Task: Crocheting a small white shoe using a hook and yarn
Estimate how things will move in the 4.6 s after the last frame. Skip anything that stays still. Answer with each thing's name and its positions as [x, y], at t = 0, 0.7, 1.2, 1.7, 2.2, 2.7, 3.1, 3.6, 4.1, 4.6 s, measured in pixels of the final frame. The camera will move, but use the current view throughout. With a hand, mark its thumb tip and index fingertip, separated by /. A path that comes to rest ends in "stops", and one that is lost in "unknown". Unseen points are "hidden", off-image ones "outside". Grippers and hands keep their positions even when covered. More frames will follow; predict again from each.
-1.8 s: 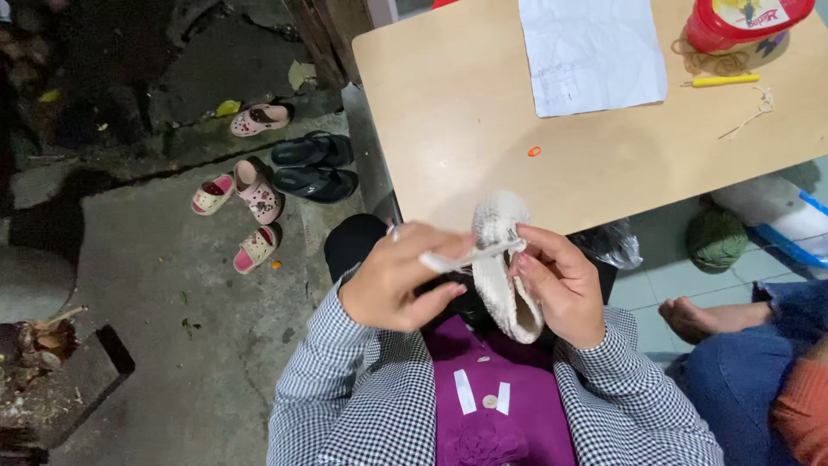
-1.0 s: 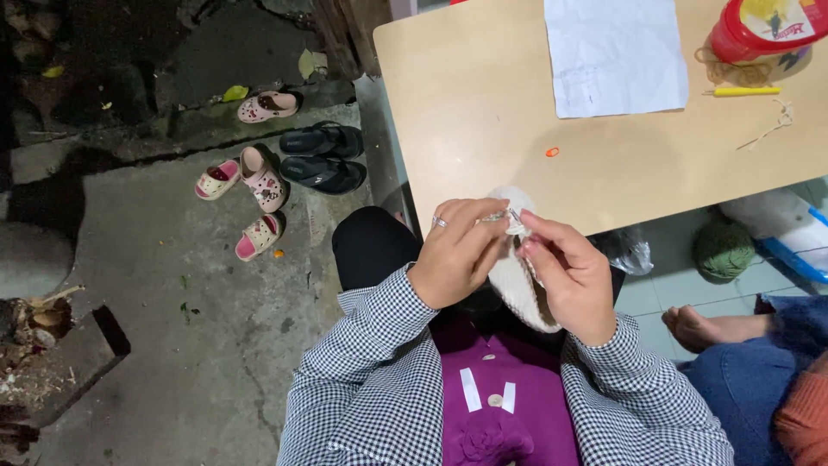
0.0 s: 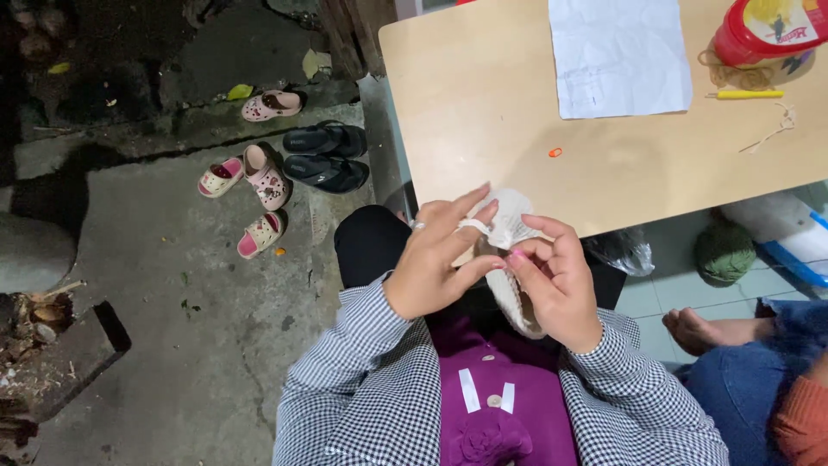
white crocheted shoe: [511, 263] [511, 259] [513, 264] [519, 276] [523, 277] [532, 281] [530, 287] [527, 293] [516, 300] [525, 308]
pink-handled crochet hook: hidden hidden hidden [529, 282] [541, 276] [559, 258] [577, 247] [574, 251] [570, 258] [569, 240]
left hand: [504, 258]/[500, 204] [515, 263]/[505, 236] [513, 278]/[508, 218] [513, 287]/[521, 229] [518, 284]/[527, 234] [532, 259]/[524, 253] [540, 238]/[536, 249] [542, 241]/[537, 250] [538, 246]/[539, 254] [546, 241]/[561, 235]
right hand: [516, 258]/[528, 217] [525, 266]/[526, 250] [527, 280]/[523, 268] [536, 292]/[525, 285] [547, 285]/[544, 281] [572, 260]/[569, 266] [586, 244]/[592, 259] [593, 261]/[584, 255] [584, 262]/[569, 259] [580, 253]/[569, 230]

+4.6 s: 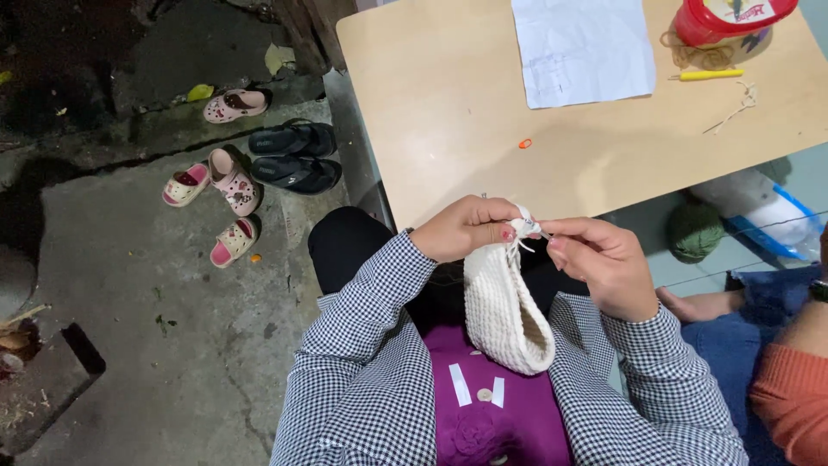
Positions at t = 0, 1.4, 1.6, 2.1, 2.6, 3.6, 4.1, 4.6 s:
white crocheted shoe: [505, 304] [488, 283] [499, 288] [502, 295] [505, 311] [511, 317] stops
pink-handled crochet hook: [543, 233] [570, 243] [568, 250] [550, 243] [550, 236] [558, 242] [573, 241] [581, 241]
left hand: [521, 236]/[536, 228] [525, 230]/[545, 220] [523, 237]/[543, 200] [529, 240]/[546, 219] [526, 234]/[539, 231] [537, 248]/[542, 267] [543, 252]/[547, 271] [544, 255]/[536, 270]
right hand: [555, 246]/[542, 223] [573, 242]/[545, 228] [576, 253]/[546, 241] [562, 250]/[541, 235] [560, 243]/[546, 224] [595, 241]/[559, 238] [591, 239]/[575, 237] [588, 238]/[605, 248]

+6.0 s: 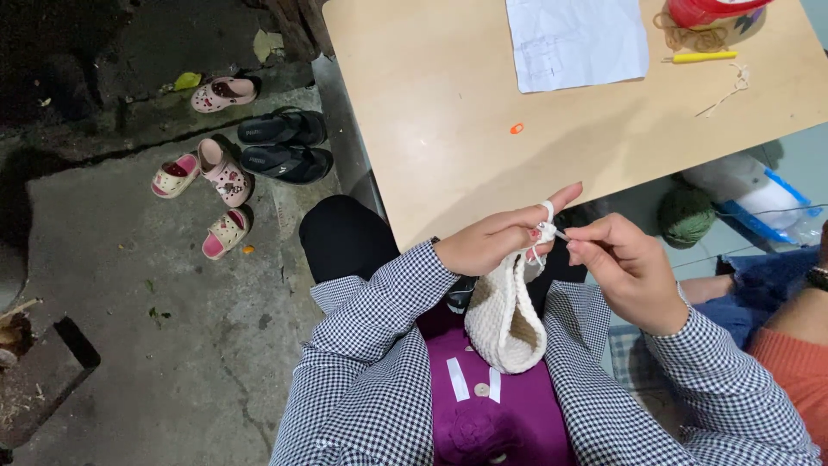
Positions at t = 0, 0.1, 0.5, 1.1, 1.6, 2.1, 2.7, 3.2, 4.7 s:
white crocheted shoe: [505, 308] [505, 311] [503, 314] [523, 281] [517, 288] [516, 266] [518, 257] [480, 284] [492, 302]
pink-handled crochet hook: [564, 237] [565, 238] [573, 264] [543, 229] [540, 210] [543, 200] [539, 195] [536, 208] [529, 233]
left hand: [537, 236]/[579, 197] [535, 241]/[544, 255] [528, 257]/[544, 258] [524, 228]/[535, 215] [525, 211]/[545, 197] [522, 193]/[536, 173] [518, 185]/[525, 171] [510, 196]/[524, 169] [517, 230]/[544, 202]
right hand: [577, 246]/[567, 237] [577, 247]/[569, 233] [596, 262]/[550, 264] [564, 236]/[539, 226] [556, 223]/[545, 212] [557, 208]/[542, 193] [554, 203]/[538, 192] [549, 214]/[527, 198] [552, 241]/[535, 229]

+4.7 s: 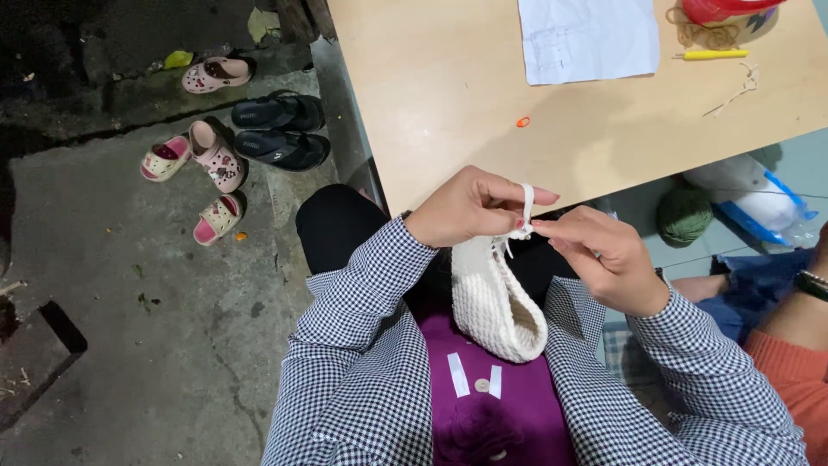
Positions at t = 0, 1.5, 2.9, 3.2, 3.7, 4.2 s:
white crocheted shoe: [494, 298] [506, 299] [504, 301] [501, 300] [512, 296] [542, 294]
pink-handled crochet hook: [534, 229] [566, 240] [568, 256] [568, 263] [570, 251] [602, 240]
left hand: [522, 226]/[551, 198] [544, 244]/[574, 215] [538, 254]/[575, 221] [530, 261]/[575, 237] [552, 254]/[577, 226] [562, 248]/[571, 234]
right hand: [557, 238]/[540, 226] [579, 249]/[573, 237] [596, 257]/[577, 258] [611, 270]/[579, 262] [577, 259]/[573, 250] [593, 264]/[594, 230]

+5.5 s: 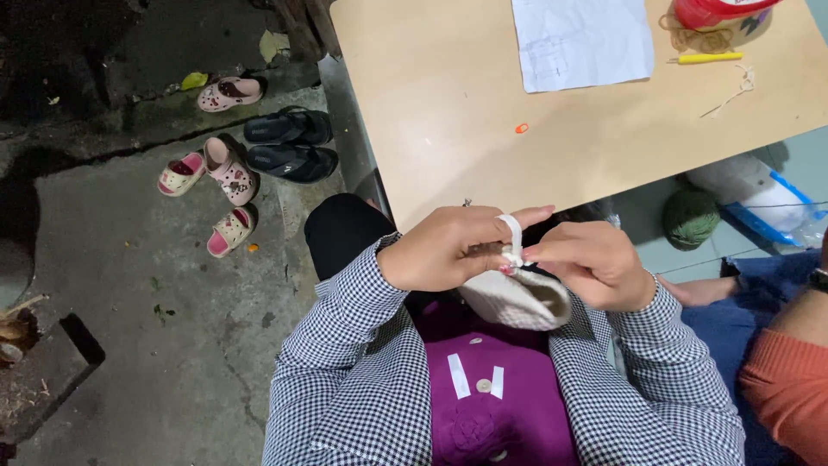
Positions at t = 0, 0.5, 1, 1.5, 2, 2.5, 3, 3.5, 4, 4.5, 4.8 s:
white crocheted shoe: [515, 293] [521, 282] [535, 244] [511, 231] [489, 209] [491, 214] [482, 177] [454, 168] [473, 173] [459, 165] [448, 162]
pink-handled crochet hook: [530, 263] [541, 237] [552, 213] [540, 188] [499, 142] [500, 159] [479, 169] [457, 169] [464, 190] [453, 180] [451, 168]
left hand: [519, 271]/[515, 259] [521, 255]/[516, 255] [549, 232]/[533, 217] [484, 166]/[486, 133] [430, 137]/[431, 138] [475, 184]/[445, 82] [464, 187]/[410, 97] [451, 196]/[390, 104] [401, 197]/[410, 192] [442, 209]/[422, 178] [427, 191]/[424, 181]
right hand: [536, 260]/[523, 253] [591, 248]/[536, 246] [565, 224]/[552, 195] [526, 205]/[528, 180] [505, 159]/[501, 138] [510, 179]/[503, 158] [490, 187]/[486, 158] [471, 183]/[460, 164] [459, 202]/[449, 186] [461, 198]/[441, 182] [461, 187]/[450, 162]

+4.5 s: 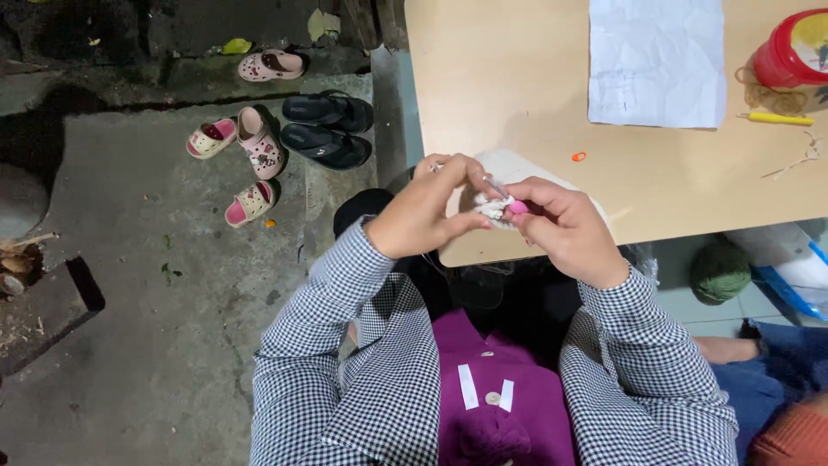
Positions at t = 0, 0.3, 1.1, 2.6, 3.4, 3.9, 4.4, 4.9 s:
white crocheted shoe: [520, 185] [509, 180] [521, 189] [481, 290] [473, 292] [541, 248] [544, 240] [536, 236]
pink-handled crochet hook: [510, 199] [509, 187] [516, 178] [529, 218] [539, 216] [560, 199] [537, 202] [530, 204]
left hand: [494, 226]/[481, 192] [481, 205]/[481, 196] [511, 203]/[509, 145] [502, 224]/[523, 175] [509, 234]/[530, 188] [527, 207]/[562, 150] [521, 200]/[529, 127] [520, 208]/[521, 135]
right hand: [515, 218]/[496, 199] [515, 207]/[508, 180] [528, 193]/[527, 160] [542, 229]/[536, 215] [544, 235]/[543, 220] [564, 217]/[567, 199] [578, 210]/[547, 197] [578, 225]/[543, 206]

